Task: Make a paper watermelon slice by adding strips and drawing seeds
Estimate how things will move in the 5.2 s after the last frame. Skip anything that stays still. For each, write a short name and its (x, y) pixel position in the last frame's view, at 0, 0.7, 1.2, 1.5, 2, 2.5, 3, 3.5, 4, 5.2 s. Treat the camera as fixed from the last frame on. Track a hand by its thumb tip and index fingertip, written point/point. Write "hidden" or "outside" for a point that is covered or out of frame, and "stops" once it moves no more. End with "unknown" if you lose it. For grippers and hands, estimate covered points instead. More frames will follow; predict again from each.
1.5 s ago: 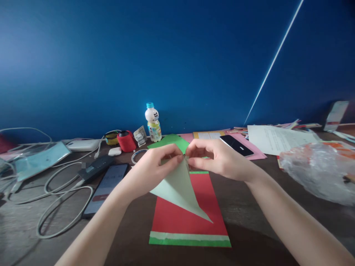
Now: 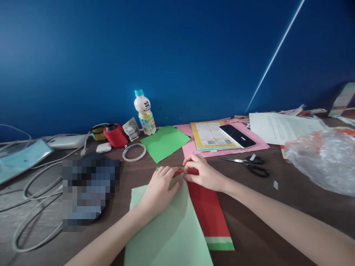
left hand: (178, 181)/(182, 172) (182, 181)/(181, 188) (184, 180)/(181, 186) (184, 179)/(182, 186) (183, 178)/(180, 185) (185, 184)/(178, 190) (184, 183)/(180, 190) (184, 182)/(181, 188) (185, 182)/(180, 190) (184, 185)/(180, 191)
right hand: (184, 178)/(187, 178) (185, 183)/(187, 184) (185, 182)/(188, 183) (185, 179)/(187, 183) (185, 181)/(187, 184) (186, 184)/(187, 187) (186, 184)/(189, 187) (187, 183)/(188, 187) (185, 185)/(186, 186) (184, 187)/(188, 186)

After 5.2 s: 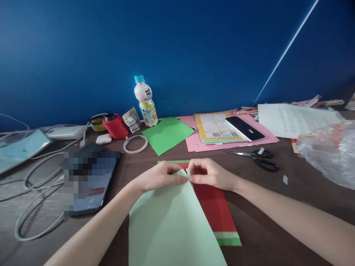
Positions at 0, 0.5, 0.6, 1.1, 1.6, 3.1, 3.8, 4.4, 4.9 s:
thin light green paper strip: hidden hidden hidden hidden hidden (190, 171) (191, 173) (192, 173) (200, 170)
left hand: (188, 179)/(184, 184) (188, 179)/(184, 185) (187, 180)/(185, 185) (185, 179)/(184, 183) (187, 178)/(186, 182) (186, 176)/(182, 182) (187, 186)/(183, 183) (186, 182)/(182, 180) (185, 180)/(182, 178)
right hand: (189, 181)/(193, 179) (190, 182)/(191, 181) (189, 182)/(191, 183) (189, 184)/(189, 183) (190, 183)/(192, 183) (190, 183)/(195, 183) (191, 189)/(194, 186) (192, 190)/(193, 189) (194, 186)/(193, 186)

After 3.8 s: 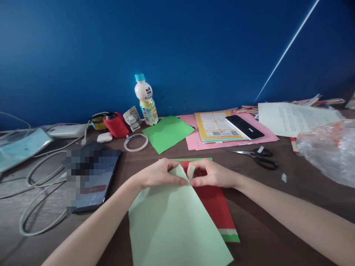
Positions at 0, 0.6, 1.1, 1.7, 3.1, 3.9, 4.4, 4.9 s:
light green paper sheet: (174, 220) (175, 220) (176, 218) (176, 217) (185, 209) (185, 208) (184, 216) (183, 231)
thin light green paper strip: (191, 171) (192, 170) (200, 168) (199, 178) (195, 154) hidden hidden (178, 195)
left hand: (187, 183)/(183, 180) (186, 179)/(182, 178) (185, 177)/(182, 176) (184, 177)/(180, 175) (184, 165)/(177, 164) (180, 168)/(180, 164) (178, 166)/(184, 158) (180, 175)/(181, 179)
right hand: (191, 186)/(194, 183) (192, 187)/(193, 186) (194, 183)/(193, 183) (193, 187)/(199, 185) (194, 171)/(188, 164) (197, 169)/(194, 172) (198, 173)/(197, 178) (198, 177)/(194, 182)

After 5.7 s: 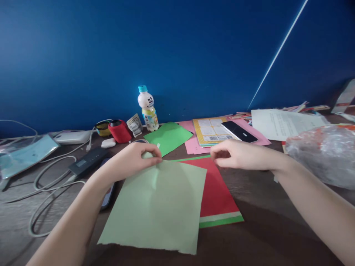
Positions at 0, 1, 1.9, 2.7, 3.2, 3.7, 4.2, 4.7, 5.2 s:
light green paper sheet: (158, 205) (176, 214) (165, 233) (165, 230) (162, 227) (160, 227) (156, 227) (155, 226) (153, 229)
thin light green paper strip: (156, 174) (182, 168) (183, 184) (184, 194) (190, 190) (180, 185) (200, 192) (174, 174) (180, 174)
left hand: (163, 160)/(160, 164) (177, 172)/(185, 153) (184, 204)/(187, 201) (180, 194)/(183, 193) (181, 193)/(179, 190) (182, 193)/(179, 193) (182, 190)/(180, 190) (185, 192)/(184, 191) (181, 196)/(182, 197)
right hand: (216, 163)/(221, 167) (194, 198)/(191, 193) (192, 200)/(190, 206) (190, 193)/(190, 199) (189, 187)/(187, 193) (187, 194)/(190, 193) (187, 196)/(188, 195) (188, 198)/(191, 195) (186, 201)/(191, 203)

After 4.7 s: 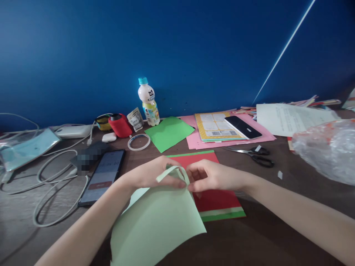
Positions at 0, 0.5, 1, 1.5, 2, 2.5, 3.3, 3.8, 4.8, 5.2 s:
light green paper sheet: (155, 220) (153, 222) (153, 219) (152, 216) (152, 214) (153, 212) (151, 211) (153, 205) (151, 208) (151, 204)
thin light green paper strip: (175, 168) (181, 168) (203, 204) (195, 203) (188, 200) (196, 202) (199, 200) (198, 200) (191, 207) (199, 197)
left hand: (186, 187)/(185, 186) (182, 191)/(182, 192) (181, 185)/(179, 186) (180, 181)/(179, 182) (181, 178)/(177, 179) (180, 175)/(177, 177) (178, 173)/(173, 175) (173, 170)/(168, 171) (175, 171)/(170, 172) (170, 169)/(167, 169)
right hand: (189, 193)/(192, 190) (187, 195)/(192, 198) (190, 197)/(186, 194) (189, 190)/(189, 188) (188, 190)/(192, 190) (188, 191)/(188, 189) (188, 193)/(187, 192) (188, 187)/(193, 183) (192, 200)/(194, 198) (195, 189)/(197, 188)

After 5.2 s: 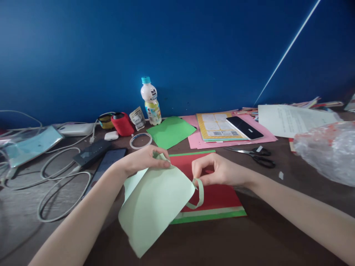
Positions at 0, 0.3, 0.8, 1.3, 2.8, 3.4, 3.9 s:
light green paper sheet: (154, 201) (154, 199) (150, 196) (150, 142) (180, 129) stops
thin light green paper strip: (201, 195) (200, 187) (210, 191) (211, 179) (204, 167) (202, 162) (202, 172)
left hand: (173, 167)/(169, 167) (171, 163)/(167, 163) (167, 163)/(164, 163) (135, 132)/(130, 123) (206, 163)/(202, 147) (210, 165)/(201, 145) (190, 177)/(177, 199)
right hand: (197, 187)/(199, 186) (199, 180)/(201, 180) (204, 178)/(206, 178) (214, 170)/(215, 169) (209, 153)/(215, 161) (213, 163)/(218, 169) (222, 171)/(228, 175)

